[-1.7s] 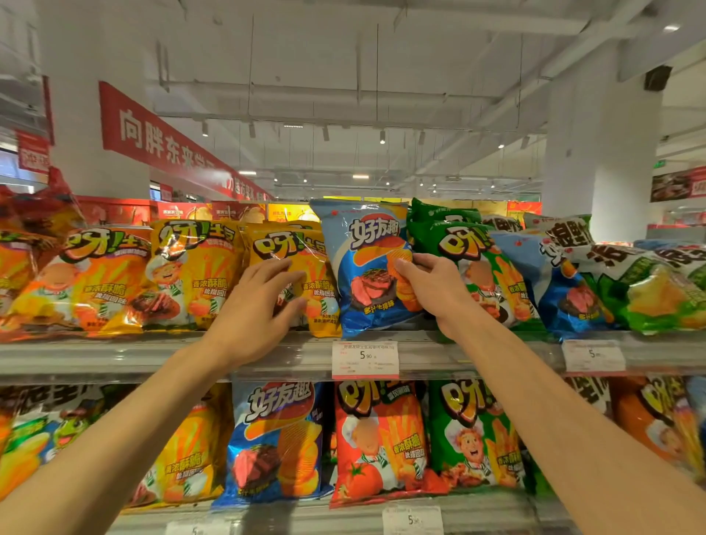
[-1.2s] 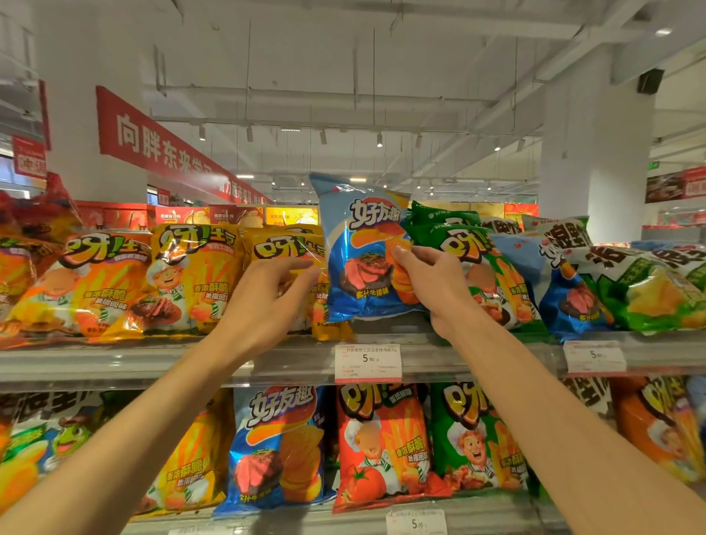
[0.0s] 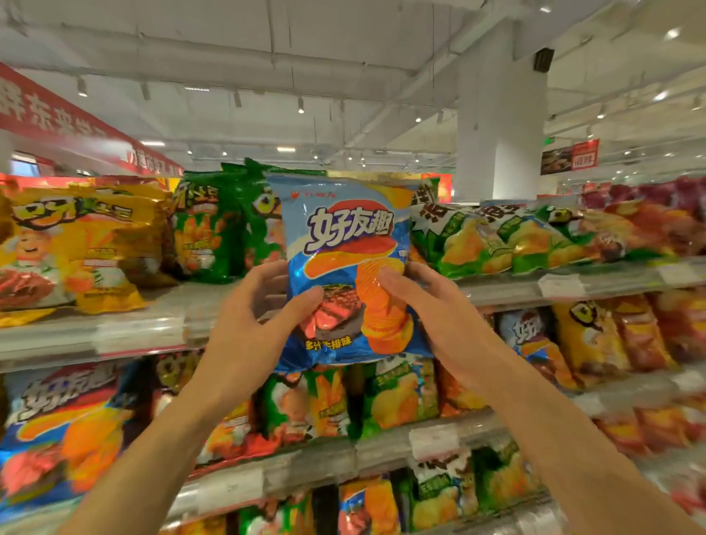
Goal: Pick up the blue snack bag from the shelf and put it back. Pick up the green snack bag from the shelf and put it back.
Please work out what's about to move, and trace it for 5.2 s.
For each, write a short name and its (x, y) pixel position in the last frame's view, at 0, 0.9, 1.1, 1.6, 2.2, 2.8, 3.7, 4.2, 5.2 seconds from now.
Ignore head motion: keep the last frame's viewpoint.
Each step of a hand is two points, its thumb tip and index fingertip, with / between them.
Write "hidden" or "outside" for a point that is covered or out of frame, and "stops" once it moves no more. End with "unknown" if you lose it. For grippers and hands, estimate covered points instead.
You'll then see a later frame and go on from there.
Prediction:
blue steak-flavour chip bag: (347, 272) (565, 266) (585, 261) (649, 228) (618, 217) (620, 209) (603, 232) (602, 234) (615, 234)
green potato stick bag with chef: (574, 229) (574, 229) (574, 229) (574, 229) (561, 234) (604, 208) (622, 211) (620, 215) (600, 244)
left hand: (316, 292)/(308, 266) (539, 282)/(511, 262) (558, 278)/(532, 260) (627, 239)/(592, 224) (596, 218)/(569, 208) (602, 207)/(572, 198) (585, 229)/(557, 242) (587, 232)/(558, 214) (545, 285)/(538, 272)
right hand: (375, 270)/(375, 265) (580, 263)/(566, 259) (601, 258)/(575, 255) (654, 219)/(624, 227) (612, 225)/(611, 247) (674, 198)/(658, 202) (704, 204)/(680, 208) (701, 208)/(675, 214) (696, 250)/(663, 241)

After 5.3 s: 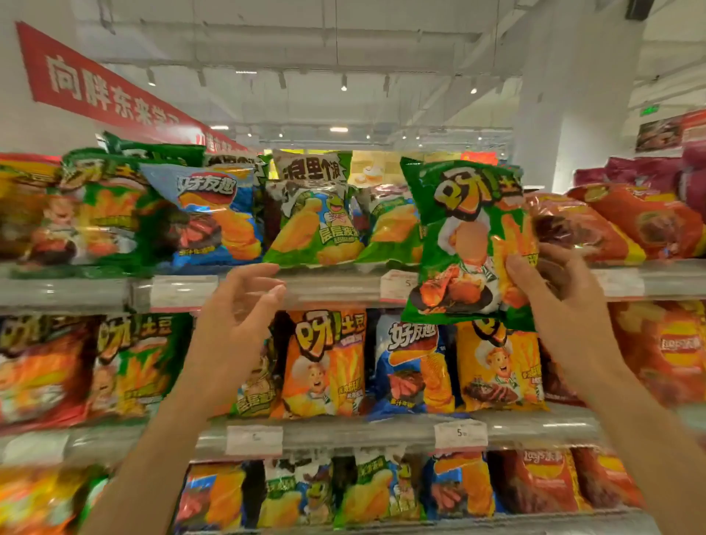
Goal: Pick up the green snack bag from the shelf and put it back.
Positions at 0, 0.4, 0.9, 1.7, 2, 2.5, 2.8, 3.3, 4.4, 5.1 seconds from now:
green potato stick bag with chef: (472, 242) (341, 263) (241, 239) outside outside outside outside (12, 213) stops
green potato stick bag with chef: (97, 215) (97, 215) (97, 215) (97, 215) (97, 215) (92, 212) (98, 198) (89, 204) (99, 211) (99, 211)
left hand: (281, 285)/(282, 268) (139, 288)/(145, 269) (58, 276)/(67, 257) outside outside outside outside outside (104, 304)/(104, 289) (203, 248)/(201, 235)
right hand: (517, 258)/(528, 242) (353, 284)/(389, 262) (247, 260)/(296, 236) outside/(35, 164) outside (30, 228)/(112, 189) (50, 215)/(118, 185) (39, 224)/(115, 191) (330, 314)/(327, 308) (393, 262)/(390, 261)

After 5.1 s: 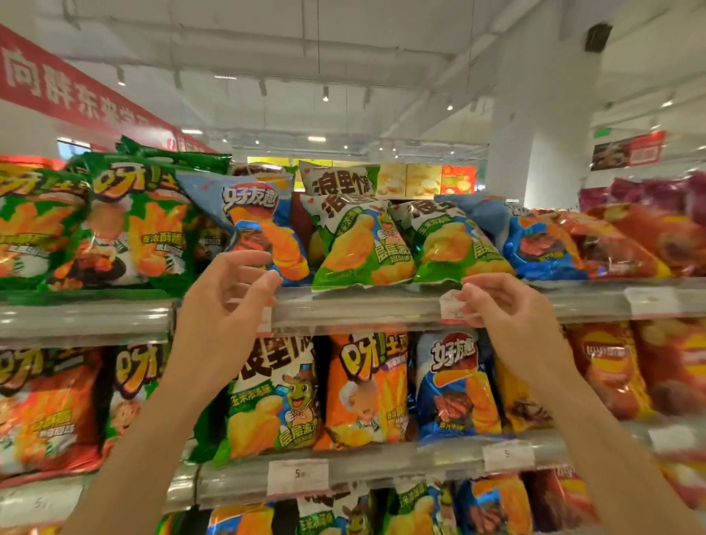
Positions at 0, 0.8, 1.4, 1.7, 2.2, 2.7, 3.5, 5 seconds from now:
blue steak-flavour chip bag: (252, 224) (260, 229) (261, 228) (260, 218) (190, 173) (71, 177) (148, 186) (441, 209)
green and white corn snack bag: (452, 243) (439, 240) (444, 230) (434, 216) (357, 190) (256, 217) (248, 230) (248, 230)
left hand: (276, 271)/(272, 256) (272, 249)/(240, 217) (272, 244)/(241, 200) (269, 235)/(241, 189) (182, 189)/(142, 129) (47, 192)/outside (127, 200)/(85, 138) (390, 242)/(379, 200)
right hand: (467, 284)/(462, 283) (449, 223)/(472, 214) (451, 208)/(480, 201) (446, 201)/(470, 184) (360, 182)/(399, 146) (227, 215)/(278, 168) (337, 245)/(371, 204) (474, 206)/(483, 188)

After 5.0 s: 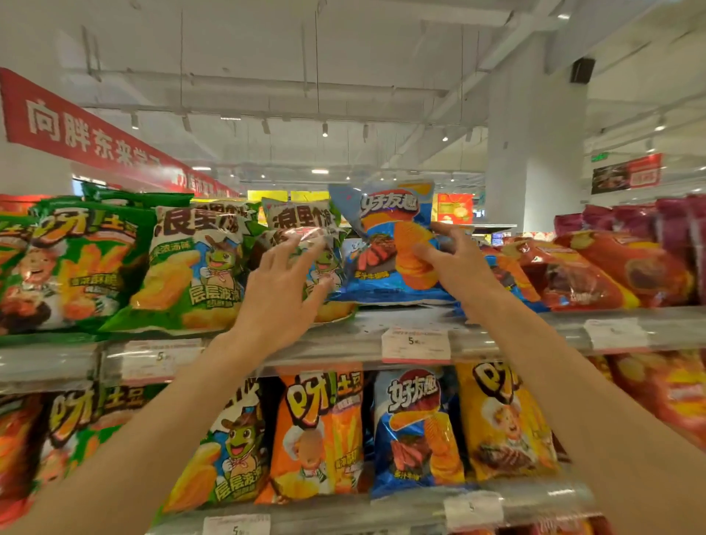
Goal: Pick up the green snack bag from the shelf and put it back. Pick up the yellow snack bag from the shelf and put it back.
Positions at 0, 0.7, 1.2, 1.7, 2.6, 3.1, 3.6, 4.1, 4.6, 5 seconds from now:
blue steak-flavour chip bag: (392, 243) (386, 270) (395, 273) (393, 266) stops
yellow potato stick bag with chef: (505, 419) (505, 419) (505, 419) (505, 419) (505, 419) (518, 412) (516, 412) (533, 406) (541, 432) (533, 458)
left hand: (329, 278)/(320, 236) (324, 285)/(319, 254) (328, 286)/(323, 253) (290, 297)/(286, 273) (333, 486)/(337, 467) (418, 441)/(396, 408) (427, 445)/(393, 401) (422, 448)/(394, 414) (496, 438)/(502, 433) (515, 483)/(474, 455)
right hand: (416, 240)/(429, 221) (383, 256)/(396, 231) (370, 279)/(383, 247) (407, 281)/(417, 267) (530, 480)/(522, 475) (520, 422)/(530, 404) (503, 425)/(550, 389) (518, 409)/(539, 387) (545, 434)/(541, 414) (561, 474)/(537, 458)

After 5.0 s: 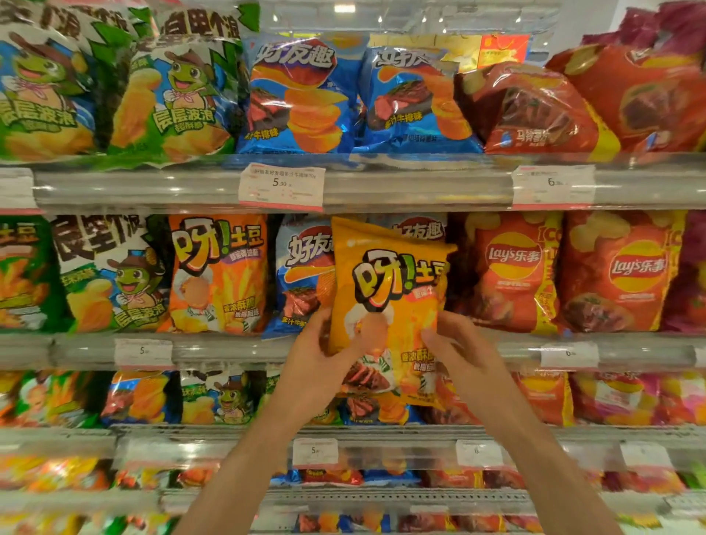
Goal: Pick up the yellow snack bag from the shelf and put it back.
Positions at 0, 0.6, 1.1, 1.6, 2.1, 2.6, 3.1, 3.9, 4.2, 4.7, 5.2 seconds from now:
yellow potato stick bag with chef: (386, 311) (164, 358) outside outside outside outside outside outside outside outside outside
left hand: (374, 333)/(357, 308) (151, 391)/(156, 355) outside outside outside outside outside outside outside outside outside
right hand: (424, 329)/(419, 315) (309, 402)/(311, 388) (106, 432)/(111, 420) (49, 352)/(45, 348) outside outside outside outside outside outside outside

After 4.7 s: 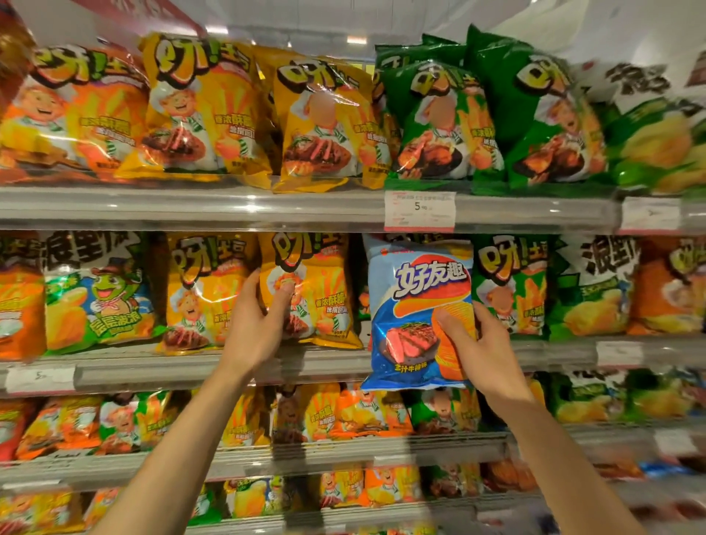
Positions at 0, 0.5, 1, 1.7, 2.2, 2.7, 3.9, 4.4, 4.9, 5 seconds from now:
blue steak-flavour chip bag: (419, 312) (421, 316) (415, 324) (555, 386) outside outside outside outside outside outside
left hand: (290, 282)/(278, 270) (301, 291)/(276, 269) (291, 315)/(270, 290) (394, 401)/(379, 384) (599, 385)/(586, 369) (666, 359)/(652, 341) outside outside outside outside
right hand: (439, 306)/(437, 297) (441, 306)/(447, 292) (433, 319)/(448, 296) (576, 396)/(578, 381) outside outside outside outside outside outside

